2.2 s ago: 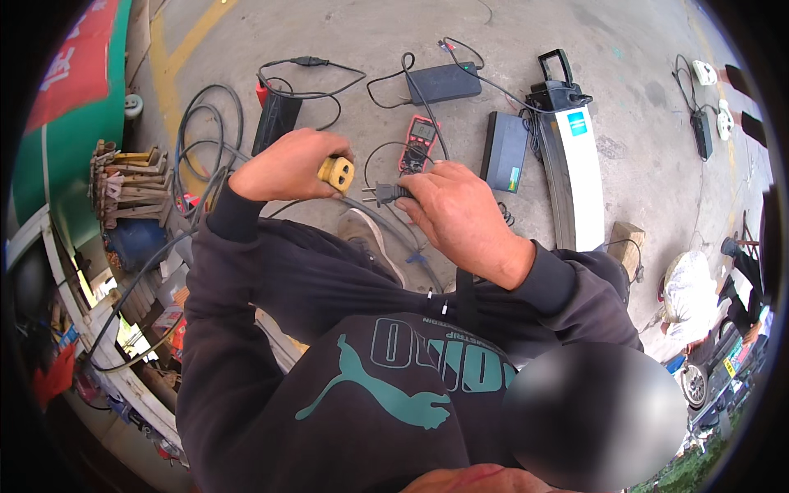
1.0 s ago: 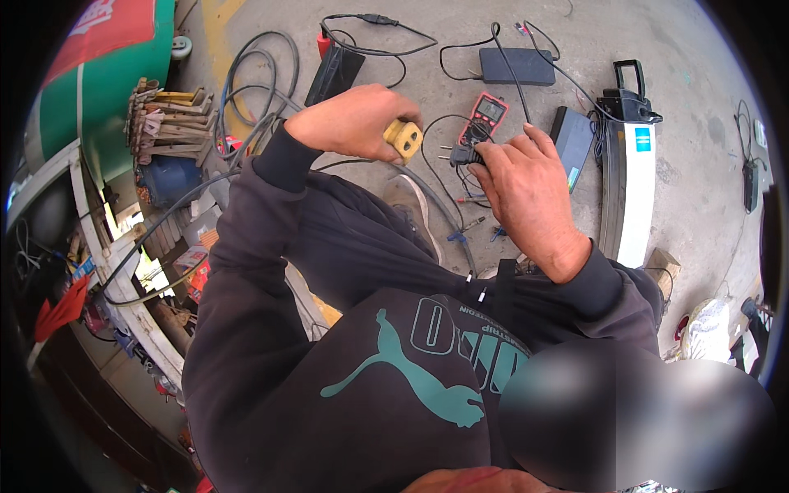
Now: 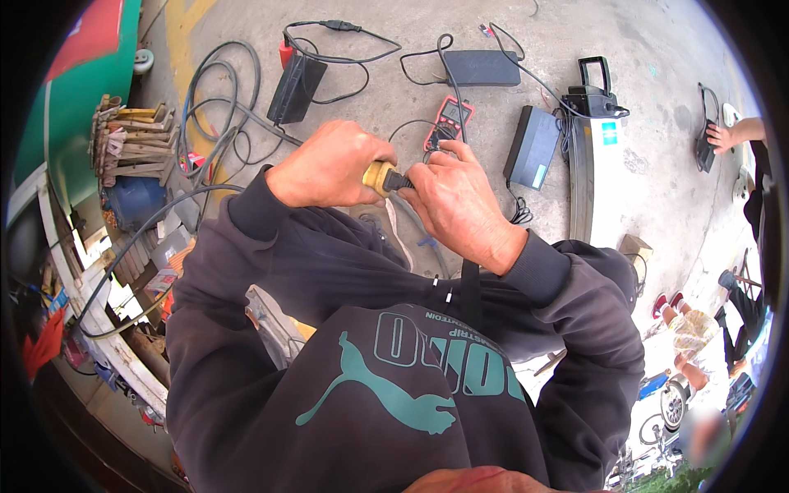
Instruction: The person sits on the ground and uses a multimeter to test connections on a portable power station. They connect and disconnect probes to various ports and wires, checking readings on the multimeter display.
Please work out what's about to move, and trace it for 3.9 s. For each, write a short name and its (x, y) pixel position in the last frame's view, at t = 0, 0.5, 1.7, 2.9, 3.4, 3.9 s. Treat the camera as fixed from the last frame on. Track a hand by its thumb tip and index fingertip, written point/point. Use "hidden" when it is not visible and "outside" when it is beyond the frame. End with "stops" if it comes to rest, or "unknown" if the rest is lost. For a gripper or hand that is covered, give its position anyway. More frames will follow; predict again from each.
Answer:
yellow extension socket: (378, 177) (347, 105) (375, 94) stops
black two-prong plug: (396, 181) (356, 87) (401, 79) stops
long silver battery pack: (597, 166) (597, 166) (597, 166) (587, 171) (622, 200) (624, 223)
left hand: (375, 195)/(387, 165) (346, 106)/(345, 87) (443, 211)/(441, 203) (425, 274)/(426, 252) (459, 232)/(467, 217) (586, 191)/(589, 177)
right hand: (408, 194)/(422, 189) (434, 187)/(429, 154) (475, 228)/(477, 216) (571, 58)/(578, 63) (661, 105)/(662, 100) (682, 167)/(685, 155)

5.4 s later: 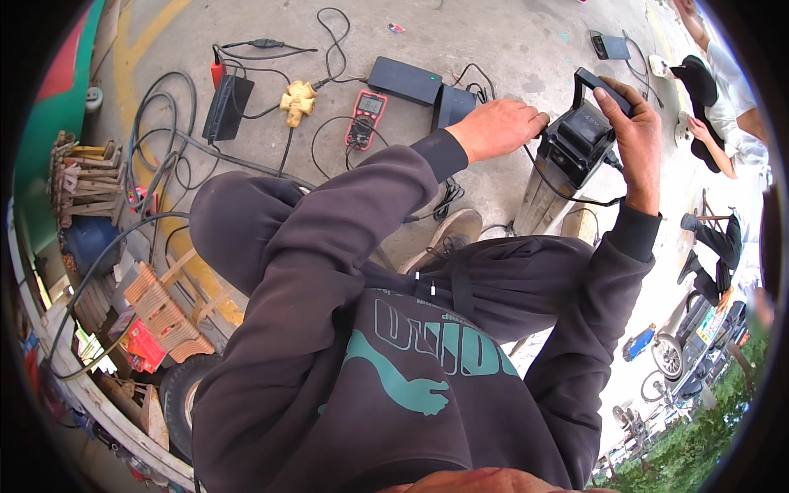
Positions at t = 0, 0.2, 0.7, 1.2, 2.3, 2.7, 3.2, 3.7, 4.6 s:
black charger with green label: (452, 111) (452, 111) (452, 111) (452, 111) (452, 111) (452, 111) (450, 122) (430, 143) (426, 149)
long silver battery pack: (561, 169) (560, 168) (561, 166) (562, 166) (537, 143) (532, 141) (534, 137) (518, 140) (520, 132)
left hand: (533, 131)/(542, 118) (530, 132)/(538, 121) (532, 133)/(536, 124) (534, 131)/(539, 119) (464, 50)/(461, 35) (489, 163)/(495, 150) (469, 162)/(467, 158) (450, 189)/(453, 181) (401, 228)/(403, 219)
right hand: (597, 91)/(598, 82) (595, 90)/(597, 81) (596, 89)/(598, 81) (599, 90)/(601, 82) (514, 45)/(521, 40) (505, 48)/(511, 43) (510, 49)/(514, 45) (478, 54)/(479, 48) (554, 67)/(563, 70)

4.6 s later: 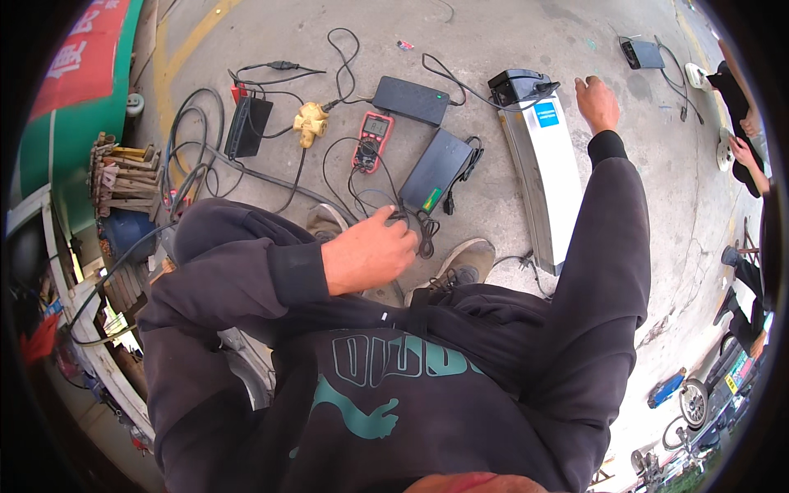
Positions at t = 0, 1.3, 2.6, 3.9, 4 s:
left hand: (394, 255)/(398, 245) (256, 154)/(261, 131) (316, 221)/(317, 195) (342, 212)/(342, 197) (348, 222)/(350, 206)
right hand: (583, 81)/(594, 84) (472, 124)/(476, 112) (442, 155)/(447, 147) (442, 178)/(427, 165) (437, 185)/(411, 170)

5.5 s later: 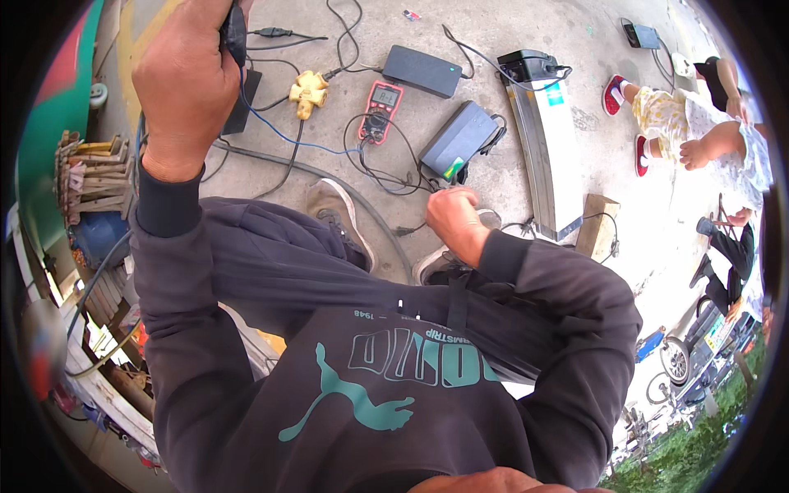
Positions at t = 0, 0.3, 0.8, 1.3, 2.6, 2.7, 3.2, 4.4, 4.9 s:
red multimeter: (380, 112) (380, 112) (380, 112) (414, 117) hidden hidden hidden hidden hidden
red-tipped test probe: (234, 18) outside (504, 112) (503, 114) hidden hidden hidden hidden hidden
black-tipped test probe: hidden (636, 149) (556, 148) (505, 151) (336, 125) stops
left hand: outside outside (501, 173)/(510, 104) (397, 123)/(409, 97) unknown
right hand: (456, 207)/(459, 198) (568, 156)/(618, 133) (513, 157)/(495, 149) (521, 164)/(499, 145) (560, 188)/(578, 41) (605, 151)/outside unknown

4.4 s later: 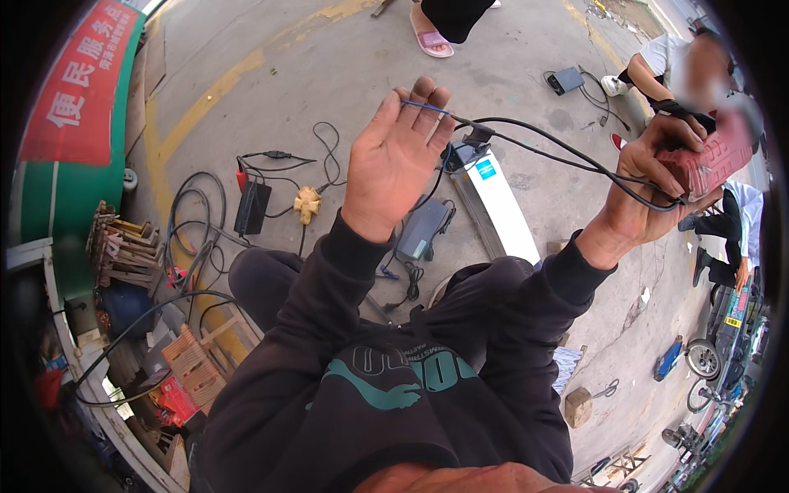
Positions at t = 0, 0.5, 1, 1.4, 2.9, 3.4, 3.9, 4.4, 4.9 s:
red multimeter: (713, 158) (716, 201) (715, 215) (701, 184) (683, 193) (428, 153) (358, 224) (354, 202) (354, 202)
black-tipped test probe: (320, 219) (320, 219) (320, 219) (320, 219) (320, 219) (320, 219) (320, 219) (320, 219) (351, 174)
left hand: (390, 98)/(406, 98) (335, 169)/(320, 116) (293, 189)/(288, 170) (270, 197)/(267, 187) (389, 260)/(381, 253) (369, 297)/(367, 294) (376, 350)/(378, 341) (396, 316)/(394, 308) (422, 309)/(431, 300)
right hand: (722, 211)/(707, 128) (739, 237)/(730, 168) (739, 246)/(723, 247) (735, 205)/(721, 210) (715, 195)/(713, 144) (440, 152)/(426, 163) (356, 228)/(360, 221) (358, 226)/(372, 236) (387, 205)/(382, 215)

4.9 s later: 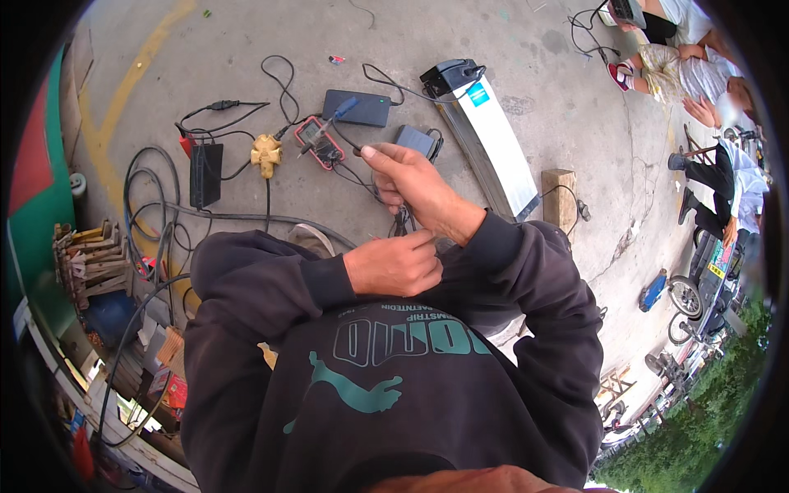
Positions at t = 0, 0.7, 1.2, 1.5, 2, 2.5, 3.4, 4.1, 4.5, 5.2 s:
red-tipped test probe: hidden hidden hidden (381, 141) (358, 94) (351, 95) (392, 115) (395, 113) (546, 91) (482, 67)
black-tipped test probe: (316, 136) (645, 116) (557, 141) (544, 124) (508, 86) (379, 41) hidden hidden (552, 83) (492, 70)
left hand: (420, 272)/(430, 261) (416, 195)/(459, 182) (435, 211)/(451, 204) (396, 138)/(406, 107) (372, 98)/(377, 88) (374, 119)/(369, 95) (403, 168)/(412, 107) (415, 165)/(415, 103) (431, 175)/(439, 154) (496, 149)/(503, 131)
right hand: (367, 154)/(359, 164) (633, 107)/(607, 83) (477, 119)/(466, 139) (446, 92)/(433, 120) (439, 91)/(451, 75) (378, 126)/(393, 89) (410, 156)/(430, 163) (418, 154)/(419, 143) (529, 86)/(535, 98) (469, 73)/(479, 80)

